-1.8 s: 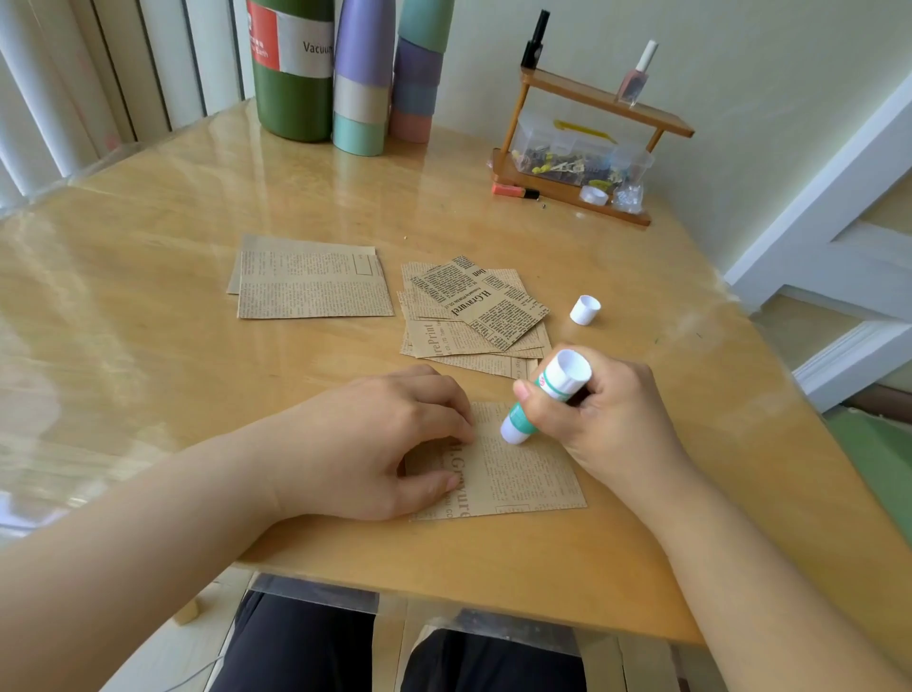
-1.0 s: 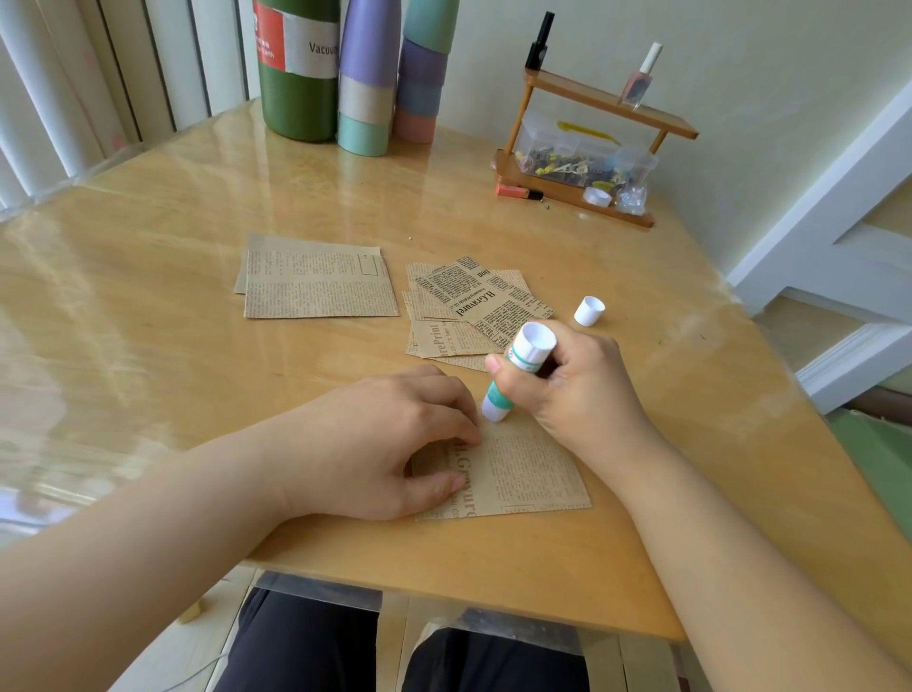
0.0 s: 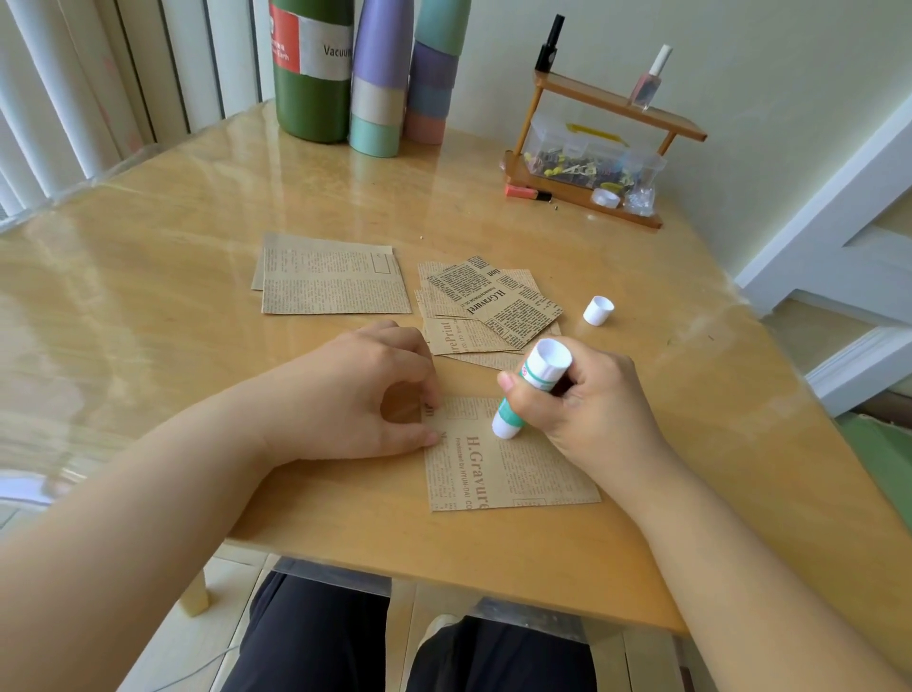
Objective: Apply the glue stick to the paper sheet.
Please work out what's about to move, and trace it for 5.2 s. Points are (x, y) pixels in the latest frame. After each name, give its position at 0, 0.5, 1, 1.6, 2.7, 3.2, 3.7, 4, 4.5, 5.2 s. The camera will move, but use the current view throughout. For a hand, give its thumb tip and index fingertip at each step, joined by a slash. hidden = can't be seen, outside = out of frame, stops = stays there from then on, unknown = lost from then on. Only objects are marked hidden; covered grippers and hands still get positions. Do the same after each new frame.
white and teal glue stick: (529, 390) (508, 367) (538, 421) (485, 363) (464, 366) (476, 398) (453, 378) (447, 362) (474, 461) (485, 416)
left hand: (443, 439)/(436, 412) (442, 438)/(433, 412) (444, 442)/(436, 414) (441, 441)/(429, 395) (420, 398)/(419, 402) (413, 394)/(416, 398) (406, 377)/(405, 385) (407, 375)/(404, 381) (414, 393)/(421, 395) (415, 396)/(421, 399)
right hand: (500, 376)/(535, 400) (484, 354)/(513, 383) (507, 407)/(535, 428) (457, 350)/(497, 372) (436, 354)/(477, 375) (446, 381)/(478, 404) (418, 367)/(461, 385) (416, 353)/(450, 378) (438, 449)/(476, 467) (456, 401)/(483, 426)

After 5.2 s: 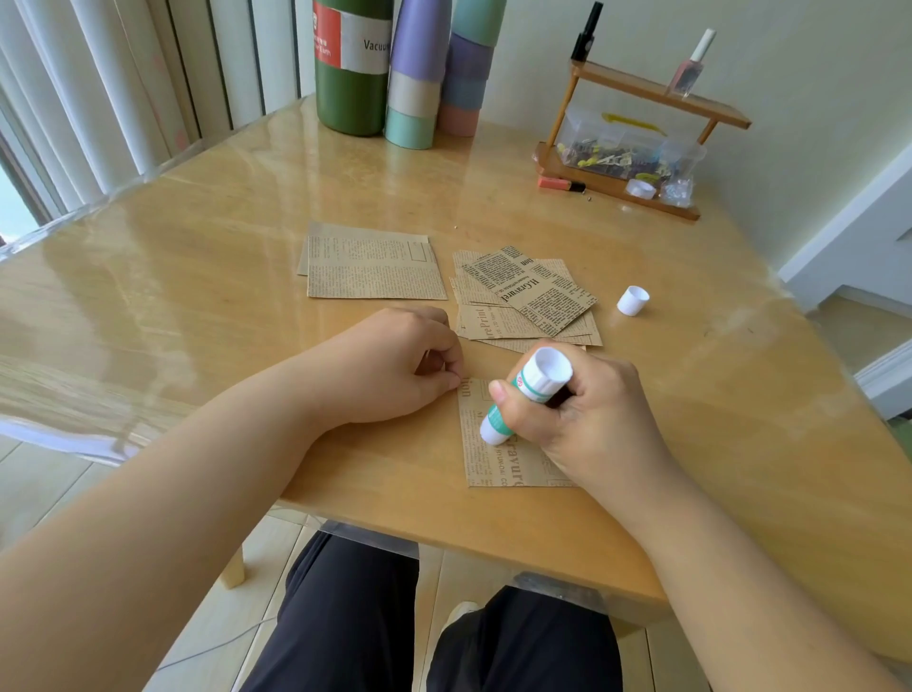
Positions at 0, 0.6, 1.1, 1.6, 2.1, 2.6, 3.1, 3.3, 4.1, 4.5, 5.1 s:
white and teal glue stick: (523, 397) (541, 442) (552, 397) (570, 449) (569, 397) (594, 442) (596, 415) (597, 405) (632, 426) (638, 417) (665, 439)
right hand: (495, 380)/(519, 406) (508, 422)/(540, 449) (525, 378)/(545, 403) (539, 429)/(567, 454) (539, 384)/(565, 408) (557, 427)/(588, 454) (565, 403)/(593, 426) (566, 390)/(592, 414) (596, 412)/(623, 439) (606, 401)/(630, 427) (626, 421)/(653, 444)

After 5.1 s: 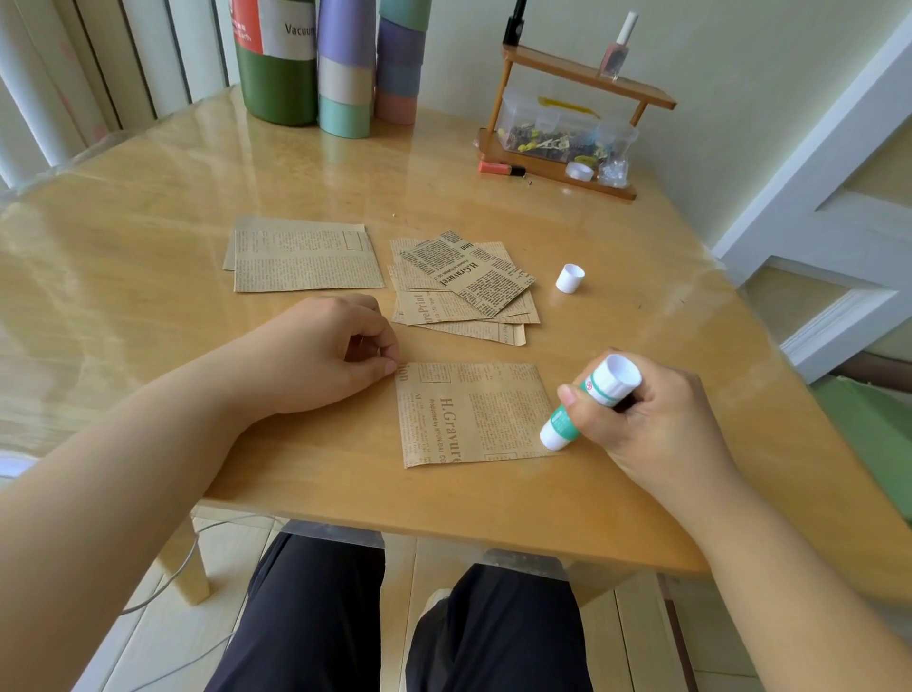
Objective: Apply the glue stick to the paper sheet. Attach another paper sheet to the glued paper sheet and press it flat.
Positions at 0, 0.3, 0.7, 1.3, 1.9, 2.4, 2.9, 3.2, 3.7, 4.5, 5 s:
white and teal glue stick: (587, 404) (587, 383) (614, 427) (685, 297) (628, 295) stops
brown paper sheet with bold black newsprint: (466, 274) (466, 274) (466, 274) (466, 274) (466, 274) (472, 275) (459, 237) (452, 256) (496, 370) (481, 392) (479, 394)
left hand: (393, 365)/(398, 370) (393, 365)/(399, 369) (393, 364)/(399, 367) (389, 325)/(392, 329) (458, 245)/(423, 232) (464, 266)/(453, 232) (418, 198)/(407, 198) (379, 225)/(350, 218) (381, 395)/(383, 391) (359, 440)/(376, 449) (356, 447)/(400, 444)
right hand: (554, 391)/(582, 411) (562, 367)/(584, 391) (582, 415)/(604, 438) (681, 298)/(658, 281) (601, 316)/(613, 278) (600, 313)/(615, 283) (615, 323)/(658, 277) (610, 278)/(613, 252) (554, 371)/(554, 385) (548, 387)/(541, 394) (544, 388)/(544, 406)

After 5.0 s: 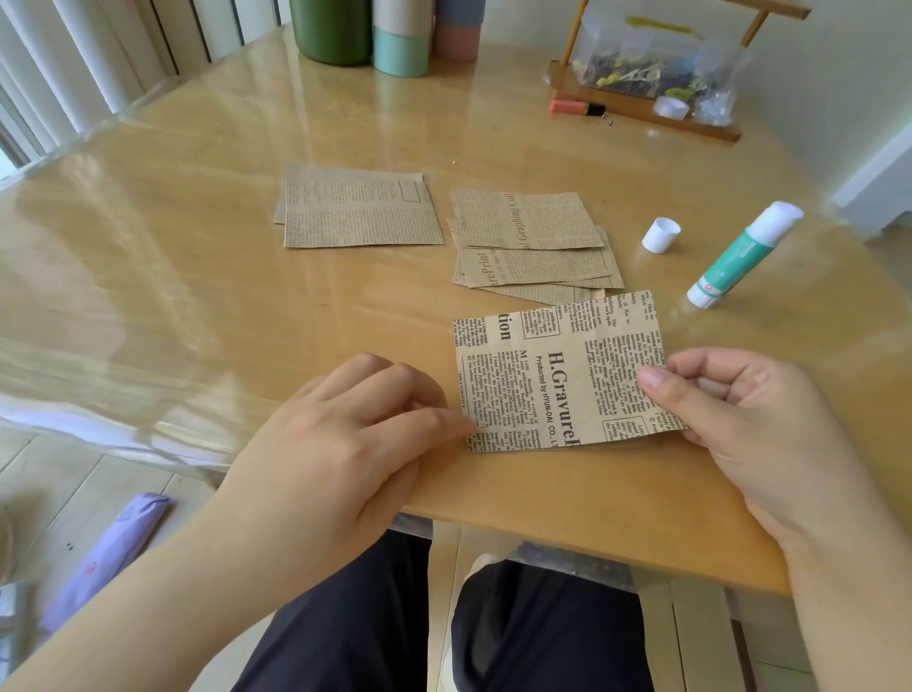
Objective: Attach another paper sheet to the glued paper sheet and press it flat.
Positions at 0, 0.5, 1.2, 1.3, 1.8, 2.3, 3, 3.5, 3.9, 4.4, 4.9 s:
left hand: (413, 426)/(462, 423) (413, 430)/(464, 425) (413, 425)/(467, 418) (414, 423)/(469, 417) (413, 424)/(466, 417) (413, 429)/(465, 420) (411, 428)/(461, 422) (413, 430)/(463, 422) (417, 429)/(463, 419) (490, 418)/(454, 437) (500, 428)/(471, 437)
right hand: (636, 368)/(635, 388) (643, 372)/(630, 386) (627, 389)/(643, 402) (627, 390)/(644, 405) (624, 388)/(642, 405) (624, 388)/(642, 406) (621, 390)/(641, 407) (623, 392)/(643, 408) (621, 390)/(655, 394) (552, 440)/(503, 439) (673, 445)/(607, 436)

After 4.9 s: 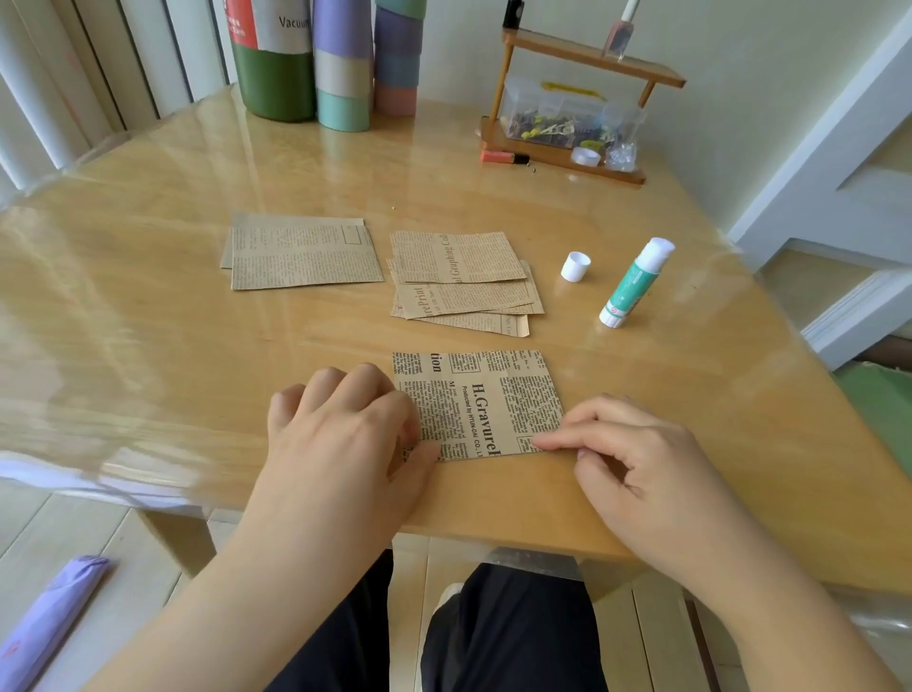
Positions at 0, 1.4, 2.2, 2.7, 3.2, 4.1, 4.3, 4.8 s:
left hand: (432, 440)/(407, 451) (430, 430)/(430, 434) (423, 421)/(419, 427) (424, 425)/(432, 412) (403, 394)/(404, 401) (400, 401)/(403, 394) (427, 393)/(436, 386) (405, 382)/(410, 378)
right hand: (581, 444)/(528, 442) (543, 419)/(506, 408) (541, 399)/(497, 390) (503, 386)/(453, 374) (571, 384)/(522, 380) (566, 358)/(524, 359) (510, 355)/(458, 345) (567, 363)/(522, 359)

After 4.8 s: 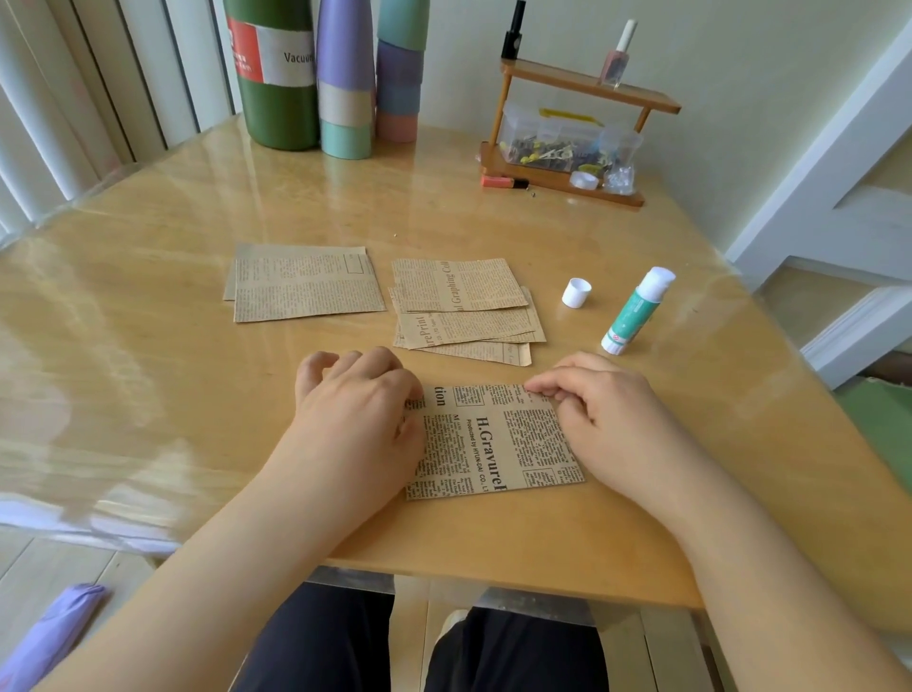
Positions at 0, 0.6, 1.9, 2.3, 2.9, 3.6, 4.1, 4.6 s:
left hand: (407, 415)/(412, 410) (462, 458)/(440, 413) (471, 454)/(467, 362) (457, 457)/(451, 350) (485, 451)/(479, 357) (460, 455)/(444, 354) (474, 450)/(460, 375) (472, 465)/(472, 357)
right hand: (570, 393)/(525, 389) (481, 464)/(461, 379) (501, 438)/(487, 358) (531, 426)/(520, 354) (501, 439)/(479, 356) (514, 435)/(515, 361) (486, 443)/(482, 360) (491, 438)/(492, 346)

